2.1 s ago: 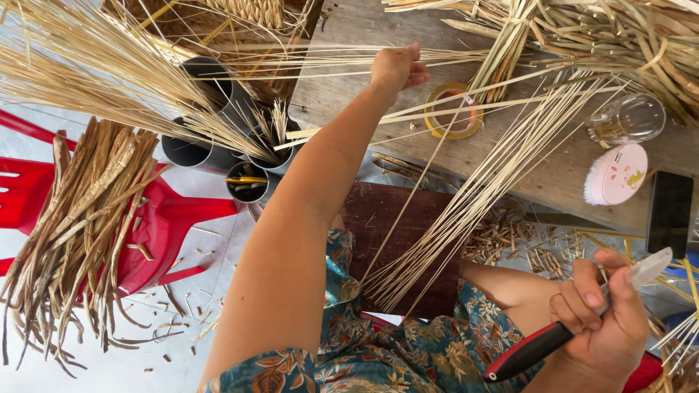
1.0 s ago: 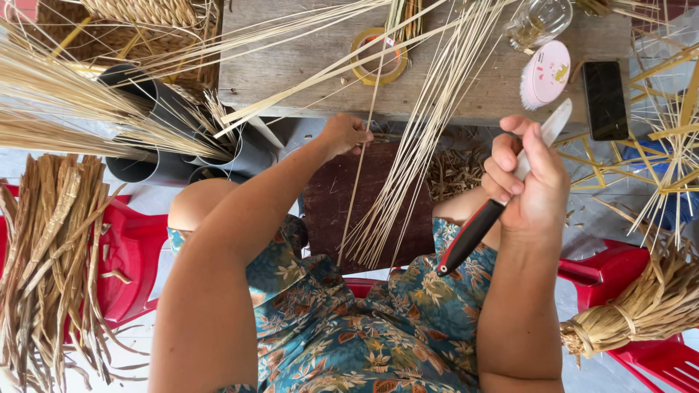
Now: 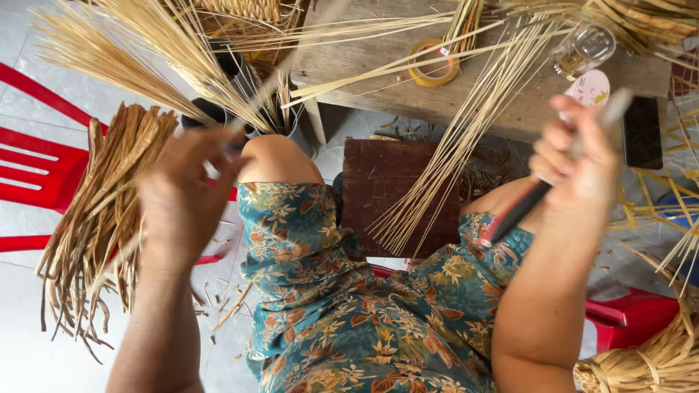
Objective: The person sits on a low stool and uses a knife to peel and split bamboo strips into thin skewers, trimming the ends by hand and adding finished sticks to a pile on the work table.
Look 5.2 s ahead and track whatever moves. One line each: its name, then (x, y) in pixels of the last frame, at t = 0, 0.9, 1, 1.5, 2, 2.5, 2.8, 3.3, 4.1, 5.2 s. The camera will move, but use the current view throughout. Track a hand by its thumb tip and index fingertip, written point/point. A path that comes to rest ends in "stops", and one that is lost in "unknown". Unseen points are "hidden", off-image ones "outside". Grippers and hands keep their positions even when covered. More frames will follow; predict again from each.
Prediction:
knife with black and red handle: (555, 172) (628, 217) (626, 177) (501, 241) (374, 276) (407, 277) (401, 288) (333, 345) (333, 350) (350, 307)
thin bamboo strip: (233, 136) (240, 167) (299, 155) (375, 232) (264, 315) (214, 311) (206, 320) (199, 320) (197, 327) (262, 308)
left hand: (245, 158)/(232, 136) (274, 128)/(274, 127) (284, 166)/(289, 161) (298, 261)/(312, 252) (329, 286)/(336, 263) (310, 284)/(321, 272) (311, 301)/(315, 288) (305, 295)/(301, 287) (308, 299)/(301, 291) (301, 280)/(301, 266)
right hand: (597, 111)/(564, 112) (606, 184)/(618, 190) (603, 156)/(620, 154) (485, 208)/(483, 182) (340, 272)/(340, 269) (414, 250)/(386, 239) (406, 277)/(383, 244) (344, 337)/(325, 272) (341, 340)/(327, 277) (352, 289)/(335, 241)

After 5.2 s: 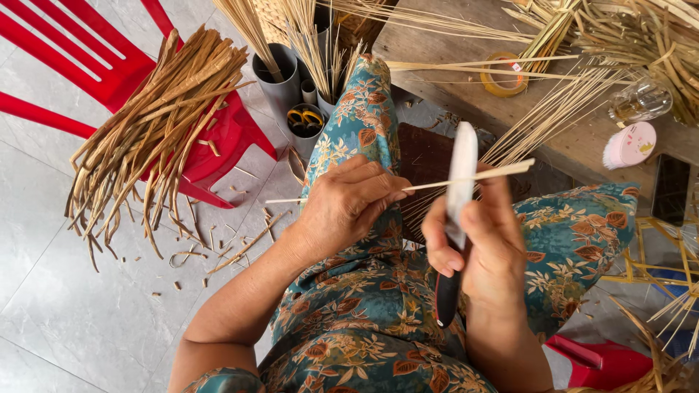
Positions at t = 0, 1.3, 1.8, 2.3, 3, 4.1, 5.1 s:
knife with black and red handle: (455, 224) (436, 220) (408, 214) (407, 228) (475, 173) (489, 172) (529, 199)
thin bamboo strip: (402, 190) (460, 134) (446, 120) (432, 96) (469, 106) (451, 101) (346, 135)
thin bamboo strip: hidden hidden hidden hidden hidden (485, 128) (494, 110)
left hand: (401, 198)/(409, 183) (458, 144)/(456, 129) (504, 53)/(496, 54) unknown
right hand: (470, 204)/(454, 165) (437, 167)/(424, 163) (406, 182)/(398, 183) (398, 200)/(392, 203) (459, 154)/(452, 158) (477, 155)/(474, 152) (497, 180)/(499, 178)

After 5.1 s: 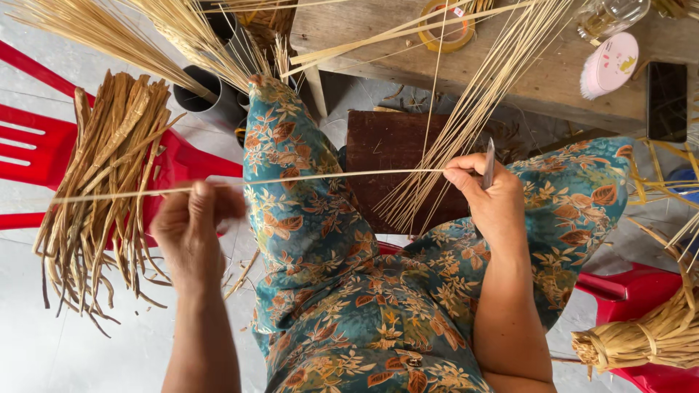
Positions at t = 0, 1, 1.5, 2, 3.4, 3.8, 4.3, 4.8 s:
knife with black and red handle: (486, 186) (402, 272) (384, 288) (379, 294) (376, 295) (374, 293) (376, 293) (383, 287)
thin bamboo strip: (257, 182) (304, 265) (284, 275) (276, 285) (278, 287) (279, 288) (277, 286) (273, 261)
left hand: (219, 186)/(231, 192) (356, 240)/(368, 209) (349, 249)/(360, 224) (352, 247)/(352, 226) (350, 247)/(349, 232) (350, 248)/(349, 235) (344, 245)/(346, 233) (346, 247)/(344, 237)
right hand: (447, 172)/(449, 169) (420, 257)/(396, 200) (399, 268)/(378, 213) (393, 274)/(371, 221) (387, 273)/(368, 224) (383, 269)/(367, 227) (385, 268)/(367, 222) (387, 260)/(370, 224)

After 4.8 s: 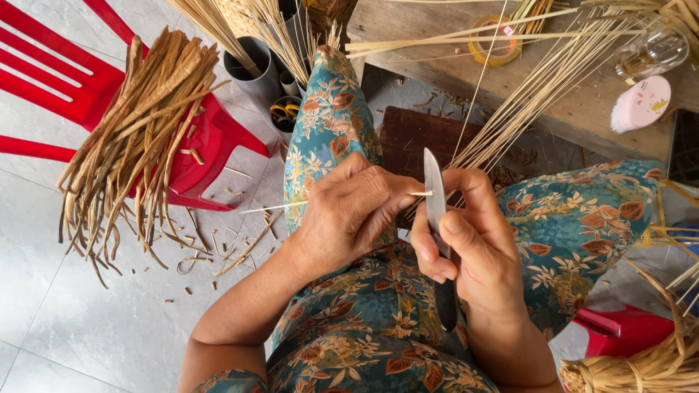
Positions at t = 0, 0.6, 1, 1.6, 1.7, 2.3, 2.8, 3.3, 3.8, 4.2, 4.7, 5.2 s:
knife with black and red handle: (440, 240) (447, 221) (415, 233) (375, 232) (393, 222) (378, 232) (399, 218) (414, 216) (404, 220) (499, 124) (523, 78) (545, 35)
thin bamboo strip: (339, 202) (353, 193) (355, 187) (410, 118) (445, 109) (446, 105) (456, 119) (454, 112) (422, 43) (477, 58) (462, 10) outside
left hand: (408, 200)/(412, 188) (399, 192)/(411, 181) (406, 179)/(407, 147) outside (511, 61)/(487, 26) (496, 41)/(487, 50) (430, 132)/(431, 130) (432, 125)/(434, 129) outside/(430, 1) (486, 40)/(491, 45) (481, 13)/outside outside
right hand: (451, 213)/(435, 182) (461, 195)/(445, 164) (422, 189)/(404, 177) (358, 196)/(350, 189) (384, 178)/(377, 175) (365, 191)/(358, 188) (389, 173)/(383, 171) (404, 162)/(396, 161) (393, 177)/(383, 179) (470, 108)/(470, 107) (561, 56)/(572, 57) (543, 51)/(540, 40)

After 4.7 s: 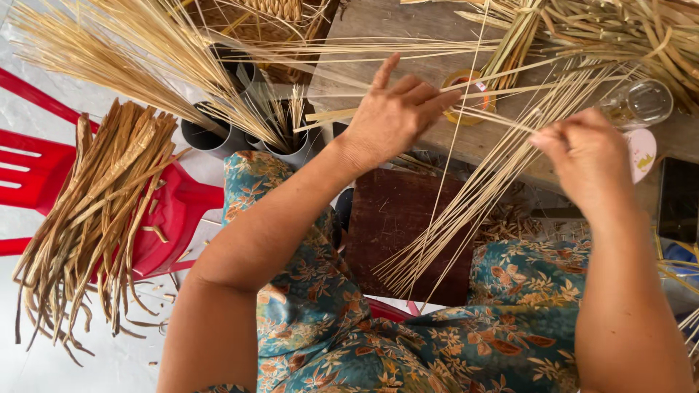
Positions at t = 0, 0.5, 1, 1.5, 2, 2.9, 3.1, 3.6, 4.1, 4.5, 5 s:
knife with black and red handle: (492, 169) (515, 117) (447, 166) (569, 130) (570, 140) (574, 124) (542, 137) (450, 270) (393, 355) (392, 331) (391, 318)
thin bamboo strip: (421, 98) (312, 40) (335, 48) hidden hidden hidden hidden hidden hidden hidden hidden
thin bamboo strip: (453, 142) (453, 142) (449, 148) (506, 156) (527, 122) (516, 128) (475, 165) outside (122, 362) (122, 362) (88, 232)
left hand: (439, 110)/(460, 85) (310, 15)/(311, 14) (320, 43)/(327, 48) (373, 38)/(384, 37) (399, 46)/(404, 41) (470, 337)/(529, 337) outside outside (46, 312)/(17, 294) (259, 212)/(247, 193) (214, 122)/(171, 109)
right hand: (532, 141)/(545, 141) (513, 134)/(509, 120) (445, 175)/(446, 168) (525, 124)/(530, 120) (530, 119)/(546, 100) (563, 82)/(559, 78) (527, 93)/(524, 95) (415, 237)/(392, 236) (366, 332)/(349, 326) (374, 303)/(362, 298) (377, 294)/(365, 289)

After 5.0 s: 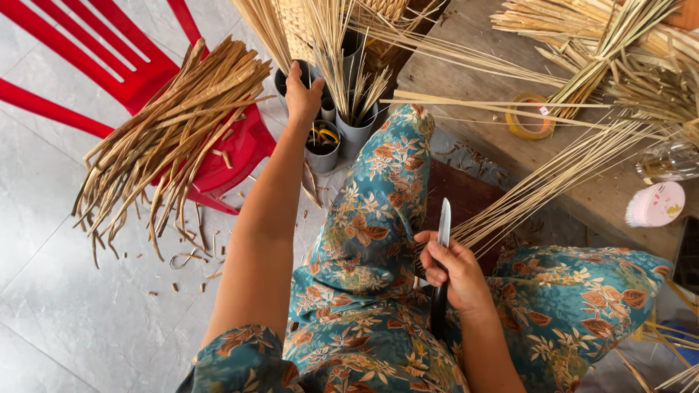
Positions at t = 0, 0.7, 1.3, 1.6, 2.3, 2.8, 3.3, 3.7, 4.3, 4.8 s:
knife with black and red handle: (441, 267) (441, 272) (447, 285) (499, 285) (479, 288) (480, 331) (474, 330) (473, 330) (471, 333) (480, 335)
thin bamboo strip: (297, 71) (228, 160) hidden (349, 325) (412, 287) (403, 299) (399, 298) (400, 302) stops
left hand: (325, 69)/(293, 48) (249, 158)/(257, 159) (228, 189)/(239, 183) (319, 232)/(339, 238) (457, 265)/(475, 242) (458, 276)/(476, 255) (462, 275)/(483, 256) (456, 274)/(481, 259) (461, 275)/(481, 256) (466, 279)/(492, 264)
right hand: (435, 243)/(421, 240) (431, 250)/(416, 244) (435, 262)/(426, 225) (481, 259)/(471, 246) (499, 292)/(462, 233) (511, 323)/(497, 257) (506, 318)/(492, 259) (503, 318)/(491, 261) (502, 321)/(489, 262) (512, 327)/(495, 270)

